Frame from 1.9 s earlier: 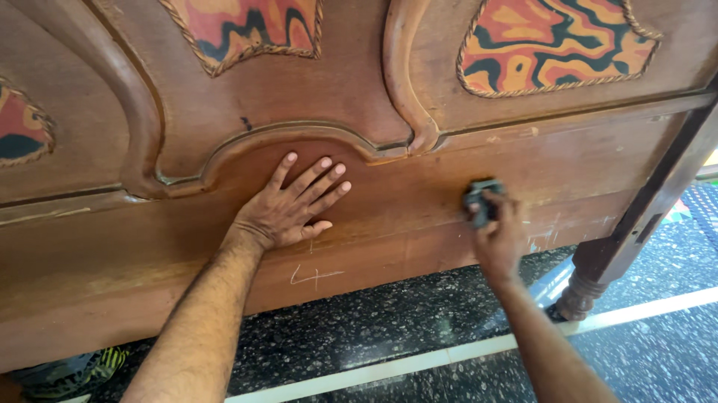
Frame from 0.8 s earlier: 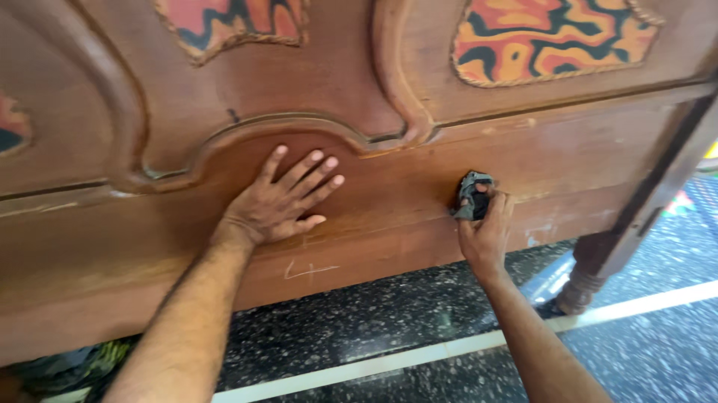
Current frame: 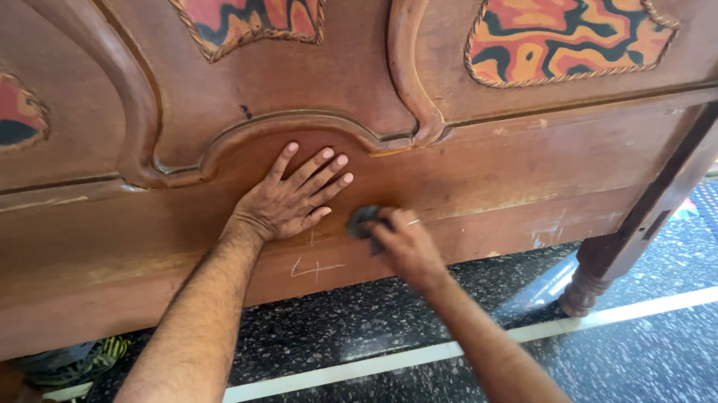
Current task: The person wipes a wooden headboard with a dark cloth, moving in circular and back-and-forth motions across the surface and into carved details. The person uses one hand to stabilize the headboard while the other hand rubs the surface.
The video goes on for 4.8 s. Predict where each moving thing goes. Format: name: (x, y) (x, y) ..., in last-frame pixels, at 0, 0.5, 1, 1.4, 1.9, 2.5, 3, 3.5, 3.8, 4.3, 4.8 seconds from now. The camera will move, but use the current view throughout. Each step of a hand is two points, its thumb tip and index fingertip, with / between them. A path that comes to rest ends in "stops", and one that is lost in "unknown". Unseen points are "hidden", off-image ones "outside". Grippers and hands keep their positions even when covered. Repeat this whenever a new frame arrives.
dark grey cloth: (366, 225) (502, 189) (450, 196) (418, 198) (536, 181) (393, 185) (414, 163) (541, 161) (426, 180) (542, 176) (458, 200)
right hand: (382, 244)/(365, 225) (502, 204)/(509, 182) (444, 204)/(455, 185) (433, 222)/(419, 195) (527, 197)/(539, 172) (395, 230)/(383, 192) (397, 200)/(402, 165) (504, 181)/(529, 152) (418, 219)/(419, 189) (530, 203)/(535, 170) (443, 210)/(462, 194)

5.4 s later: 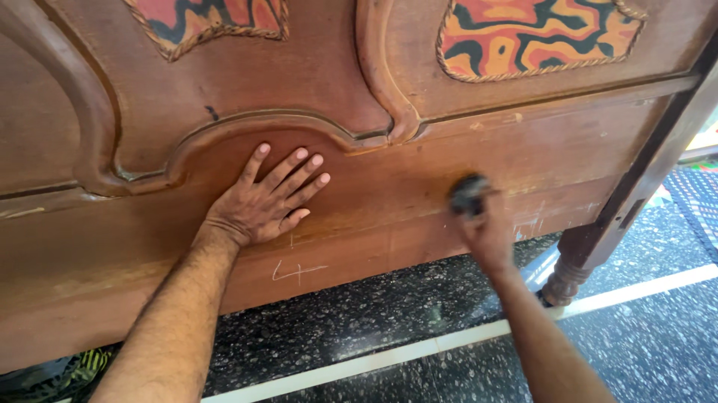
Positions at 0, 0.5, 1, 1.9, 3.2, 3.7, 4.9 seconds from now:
dark grey cloth: (469, 195) (432, 195) (456, 197) (418, 203) (438, 179) (477, 167) (527, 179)
right hand: (461, 212)/(477, 190) (423, 209)/(436, 192) (452, 213)/(463, 192) (415, 215)/(426, 199) (426, 202)/(447, 175) (474, 174)/(488, 157) (515, 187)/(539, 177)

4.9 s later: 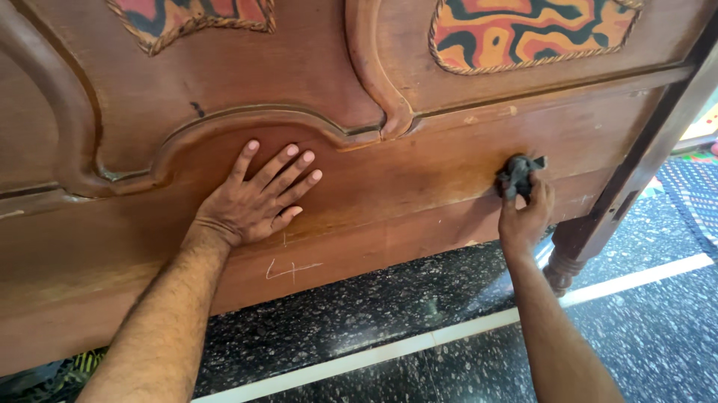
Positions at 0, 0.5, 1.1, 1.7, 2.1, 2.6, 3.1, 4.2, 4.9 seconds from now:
dark grey cloth: (518, 176) (447, 193) (406, 206) (498, 187) (468, 188) (407, 193) (394, 174) (387, 197) (430, 188)
right hand: (507, 183)/(530, 173) (433, 203)/(453, 190) (417, 224)/(407, 202) (492, 197)/(509, 181) (464, 200)/(474, 180) (417, 210)/(410, 191) (392, 193)/(391, 174) (400, 205)/(393, 192) (418, 206)/(427, 190)

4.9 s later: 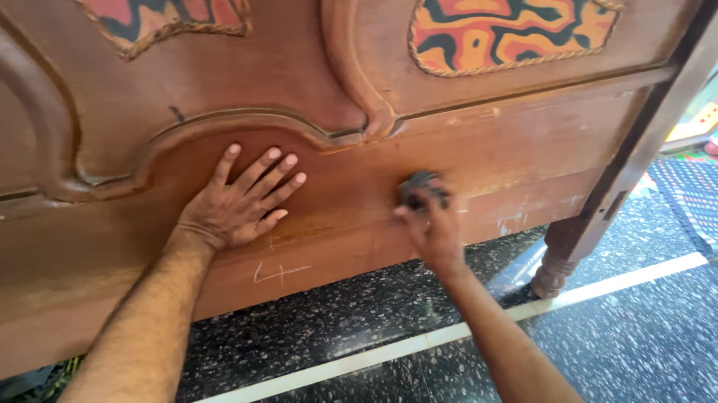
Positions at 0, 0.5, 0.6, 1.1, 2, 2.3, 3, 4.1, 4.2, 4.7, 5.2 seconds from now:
dark grey cloth: (420, 190) (485, 182) (478, 184) (451, 178) (472, 175) (481, 190) (377, 194) (379, 191) (414, 184) (431, 183) (437, 183)
right hand: (408, 209)/(417, 193) (482, 185)/(492, 176) (468, 188)/(479, 177) (451, 188)/(449, 177) (471, 188)/(471, 173) (470, 189)/(489, 178) (379, 215)/(373, 197) (401, 219)/(379, 193) (423, 205)/(409, 179) (406, 210)/(426, 181) (439, 204)/(441, 173)

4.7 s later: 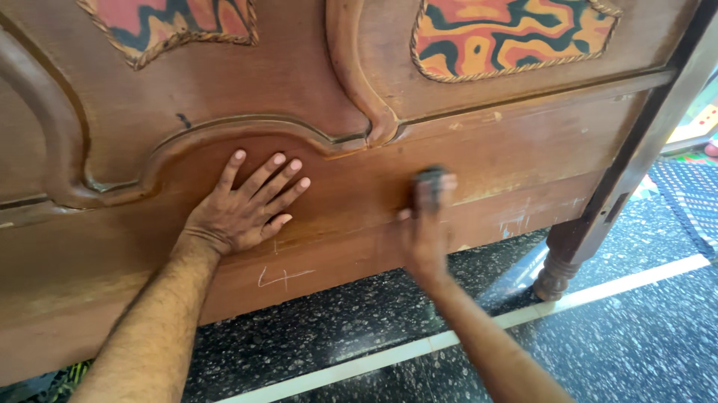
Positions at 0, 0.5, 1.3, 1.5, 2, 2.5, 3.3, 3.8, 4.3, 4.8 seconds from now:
dark grey cloth: (430, 185) (436, 184) (352, 210) (364, 204) (463, 167) (429, 189) (475, 171) (471, 168) (472, 172) (516, 172)
left hand: (287, 218)/(305, 178) (286, 219)/(305, 178) (287, 222)/(306, 180) (289, 222)/(308, 181) (287, 222)/(306, 181) (285, 220)/(304, 179) (305, 223)/(325, 187) (419, 202)/(442, 159) (408, 199)/(433, 158) (409, 199)/(433, 159)
right hand: (406, 213)/(424, 183) (438, 206)/(439, 175) (361, 238)/(351, 208) (389, 233)/(366, 205) (441, 196)/(460, 162) (444, 211)/(428, 192) (454, 199)/(472, 171) (460, 200)/(466, 171) (462, 201)/(467, 176) (490, 191)/(513, 164)

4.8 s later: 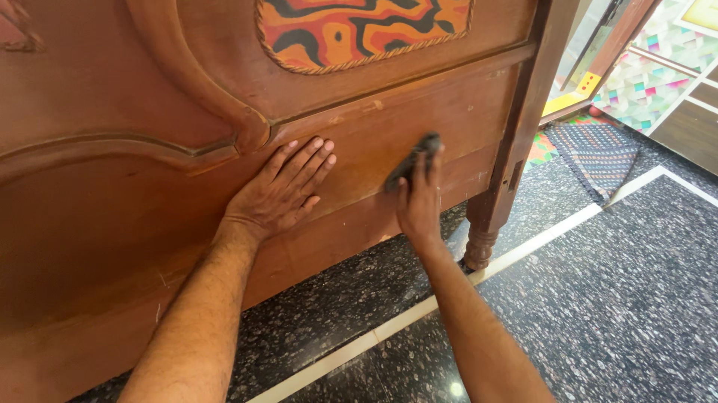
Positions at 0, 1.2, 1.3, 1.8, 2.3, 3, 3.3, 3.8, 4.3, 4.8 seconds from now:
dark grey cloth: (418, 157) (377, 185) (405, 171) (382, 192) (340, 184) (369, 181) (361, 177) (370, 174) (352, 171) (375, 94)
right hand: (399, 179)/(414, 149) (378, 204)/(378, 182) (402, 185)/(408, 166) (375, 205)/(380, 186) (351, 196)/(345, 164) (379, 194)/(374, 164) (365, 192)/(349, 170) (371, 189)/(366, 169) (358, 187)/(342, 162) (385, 115)/(354, 87)

